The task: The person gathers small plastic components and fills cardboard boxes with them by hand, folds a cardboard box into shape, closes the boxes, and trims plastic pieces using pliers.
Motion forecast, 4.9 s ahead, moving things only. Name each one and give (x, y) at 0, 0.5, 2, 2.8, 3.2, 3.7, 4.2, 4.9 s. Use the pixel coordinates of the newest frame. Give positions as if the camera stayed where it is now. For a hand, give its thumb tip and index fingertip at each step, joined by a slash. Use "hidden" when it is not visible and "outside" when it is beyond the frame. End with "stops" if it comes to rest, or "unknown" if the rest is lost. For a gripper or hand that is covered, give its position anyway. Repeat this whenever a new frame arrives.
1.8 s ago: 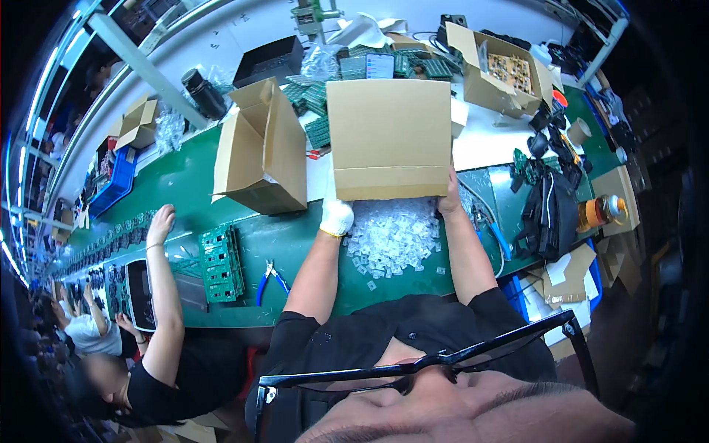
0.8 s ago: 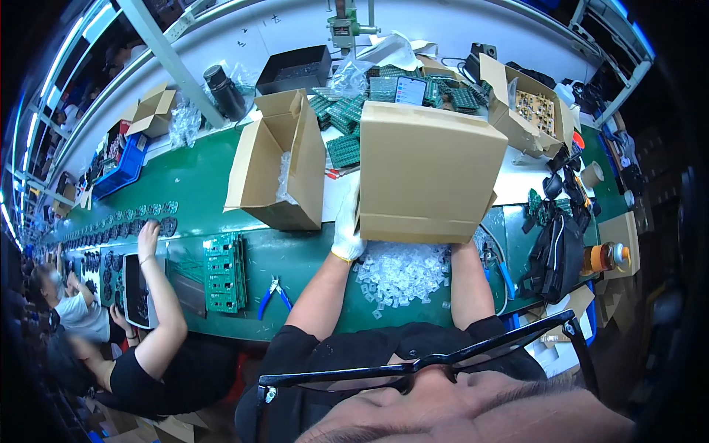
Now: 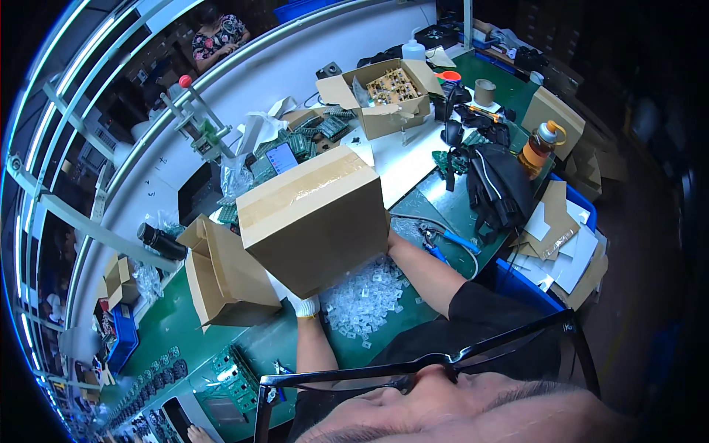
large brown cardboard box: (315, 219) (306, 214) (399, 155) (432, 152) stops
blue-handled cutting pliers with gray cord: (439, 240) (439, 240) (439, 240) (439, 240) (439, 240) (438, 242) (436, 228) (347, 335)
left hand: (283, 272)/(287, 258) (270, 265)/(274, 249) (303, 257)/(277, 243) (314, 257)/(288, 242) (291, 258)/(271, 247) (305, 264)/(285, 243) (334, 302)/(295, 278) (385, 354)/(340, 306)
right hand: (349, 221)/(346, 206) (348, 207)/(346, 192) (437, 183)/(430, 180) (487, 159)/(473, 153) (455, 222)/(452, 213) (452, 241)/(449, 221) (453, 223)/(449, 207) (359, 329)/(351, 315)

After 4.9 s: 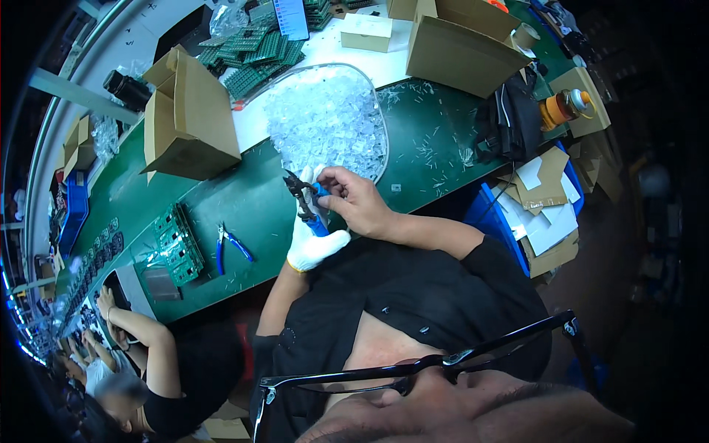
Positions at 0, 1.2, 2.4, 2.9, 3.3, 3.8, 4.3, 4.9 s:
blue-handled cutting pliers with gray cord: (309, 203) hidden (321, 223) (335, 214) (334, 213) (346, 208) (339, 209) (337, 208)
small clear plastic piece: hidden hidden (389, 173) (374, 165) (361, 171) (366, 180) (354, 180) (355, 178)
right hand: (323, 200)/(318, 182) (382, 180)/(380, 173) (392, 166)/(389, 162) (378, 161)/(368, 158) (369, 165)/(361, 163) (371, 176)/(368, 169) (363, 176)/(360, 169) (362, 176)/(360, 169)

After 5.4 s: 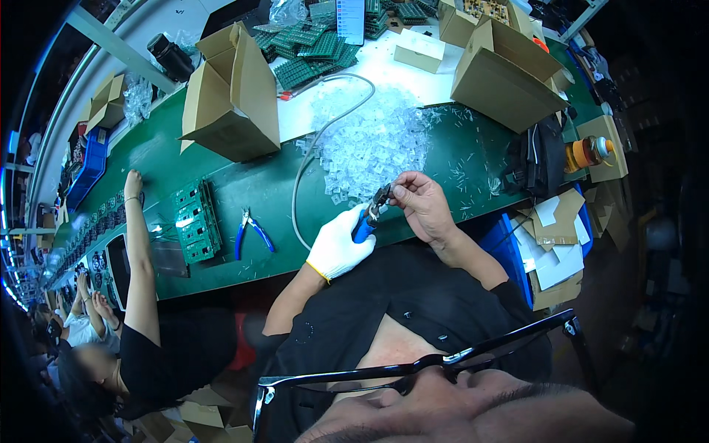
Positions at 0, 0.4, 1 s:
blue-handled cutting pliers with gray cord: (370, 215) (365, 209) (335, 212)
small clear plastic piece: (391, 190) (391, 190) (467, 168)
left hand: (373, 240)/(367, 206) (369, 234)/(368, 218) (354, 237)/(351, 201)
right hand: (398, 188)/(397, 182) (398, 185)/(397, 180) (467, 169)/(473, 161)

